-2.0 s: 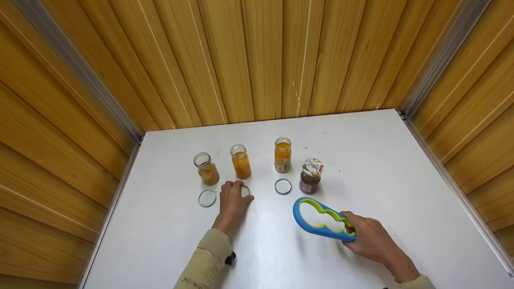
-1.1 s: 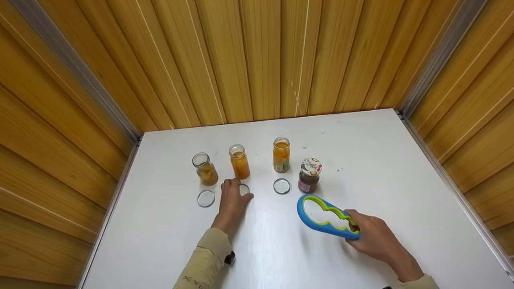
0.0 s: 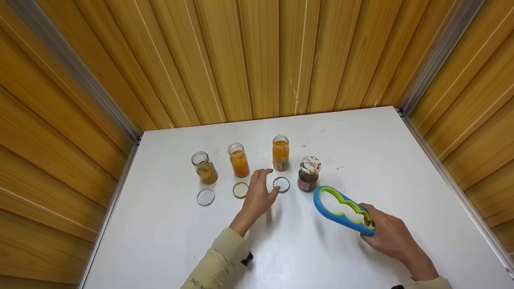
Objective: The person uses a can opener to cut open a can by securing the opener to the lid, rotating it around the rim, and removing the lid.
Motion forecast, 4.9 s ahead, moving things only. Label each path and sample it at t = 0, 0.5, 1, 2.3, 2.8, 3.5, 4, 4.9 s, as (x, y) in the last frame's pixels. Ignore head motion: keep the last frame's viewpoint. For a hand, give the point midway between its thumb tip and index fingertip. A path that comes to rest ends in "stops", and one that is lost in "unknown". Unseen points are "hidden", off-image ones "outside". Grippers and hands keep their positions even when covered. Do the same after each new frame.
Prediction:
blue and green jar opener: (344, 210) (351, 208) (357, 206) (361, 199) (359, 199) (348, 196) (328, 196) (301, 207)
jar of dark sauce with pink label: (308, 177) (308, 177) (308, 177) (309, 176) (310, 183) (308, 198) (304, 208) (299, 218)
white patterned jar lid: (311, 165) (311, 165) (311, 165) (311, 167) (312, 175) (310, 189) (306, 199) (302, 209)
left hand: (280, 181) (297, 177) (309, 174) (320, 173) (321, 181) (320, 196) (317, 206) (312, 216)
right hand: (365, 222) (374, 221) (378, 220) (382, 215) (380, 214) (369, 211) (350, 209) (325, 215)

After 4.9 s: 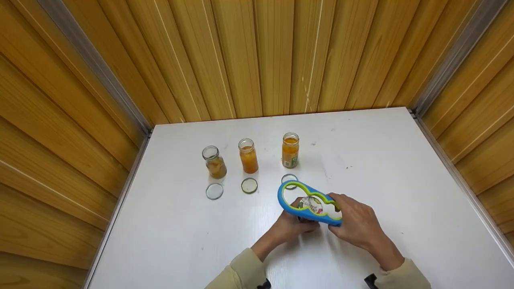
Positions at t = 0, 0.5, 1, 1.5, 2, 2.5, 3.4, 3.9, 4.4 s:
blue and green jar opener: (310, 204) (307, 206) (304, 207) (302, 207) (303, 209) (301, 217) (298, 237) (296, 250) (307, 230)
jar of dark sauce with pink label: (308, 215) (308, 217) (307, 218) (307, 219) hidden hidden hidden hidden (299, 253)
white patterned jar lid: (311, 206) (310, 207) (310, 208) (309, 208) (309, 212) (308, 220) (304, 234) (304, 243) (315, 227)
left hand: (320, 213) (320, 214) (320, 215) (319, 216) (319, 218) (318, 231) unknown
right hand: (333, 213) (330, 214) (331, 214) (332, 219) (330, 229) (332, 238) (329, 232) (319, 235) (329, 227)

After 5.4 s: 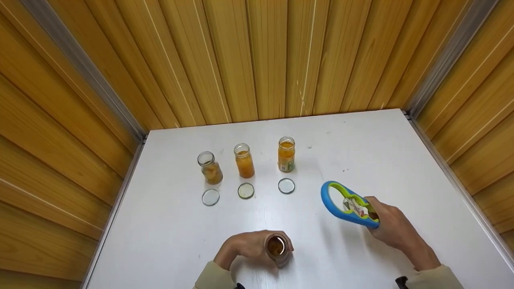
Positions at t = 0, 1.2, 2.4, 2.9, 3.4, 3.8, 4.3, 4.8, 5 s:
blue and green jar opener: (350, 205) (370, 195) (379, 193) (382, 193) (385, 192) (387, 191) (391, 193) stops
jar of dark sauce with pink label: (278, 249) (294, 224) (321, 192) (325, 182) (325, 170) (326, 160) (327, 155) stops
white patterned jar lid: (355, 206) (374, 198) (383, 196) (387, 195) (390, 194) (391, 193) (395, 194) (398, 196) (400, 197)
left hand: (289, 264) (307, 235) (333, 195) (330, 186) (329, 174) (331, 166) (332, 160) stops
right hand: (366, 215) (387, 210) (395, 210) (397, 210) (400, 210) (403, 209) (405, 210) (409, 212) (410, 212)

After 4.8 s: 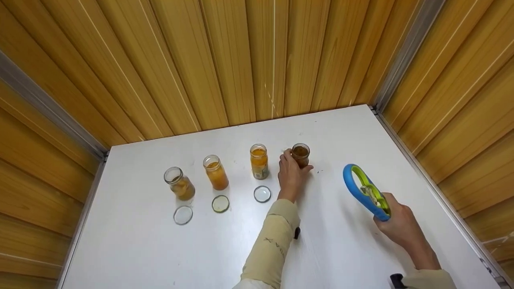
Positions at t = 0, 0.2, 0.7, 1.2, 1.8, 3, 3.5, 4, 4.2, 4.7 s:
blue and green jar opener: (367, 193) (368, 193) (365, 193) (359, 193) (347, 193) (302, 215) (290, 226) (283, 234) stops
white patterned jar lid: (371, 194) (373, 195) (369, 195) (363, 195) (352, 195) (307, 217) (296, 226) (291, 234) stops
left hand: (305, 160) (306, 161) (304, 168) (311, 191) (312, 199) (299, 216) (294, 222) (292, 227) stops
right hand: (382, 209) (383, 210) (381, 210) (375, 211) (363, 209) (321, 224) (311, 232) (305, 238) (302, 239) (301, 239)

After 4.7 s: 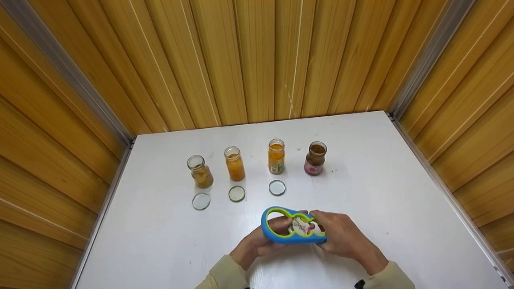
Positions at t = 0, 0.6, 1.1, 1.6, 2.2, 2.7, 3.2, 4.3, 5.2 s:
blue and green jar opener: (294, 226) (293, 227) (293, 227) (292, 228) (305, 213) (325, 205) (342, 200) (368, 191) (380, 190)
white patterned jar lid: (303, 227) (302, 228) (302, 228) (299, 228) (291, 230) (290, 224) (290, 221) (310, 198) (323, 193)
left hand: (304, 217) (303, 216) (303, 217) (303, 219) (299, 217) (295, 213) (298, 214) (319, 200) (331, 193)
right hand: (313, 231) (312, 231) (312, 230) (311, 229) (325, 220) (345, 216) (363, 213) (389, 209) (399, 209)

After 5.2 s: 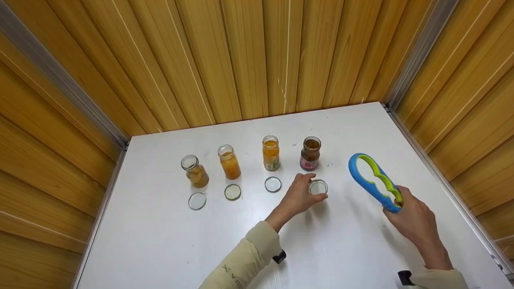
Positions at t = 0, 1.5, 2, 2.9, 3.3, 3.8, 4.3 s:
blue and green jar opener: (375, 183) (379, 186) (378, 185) (383, 182) (388, 180) (391, 183) hidden
left hand: (326, 188) (323, 188) (323, 188) (321, 185) (318, 184) (311, 190) unknown

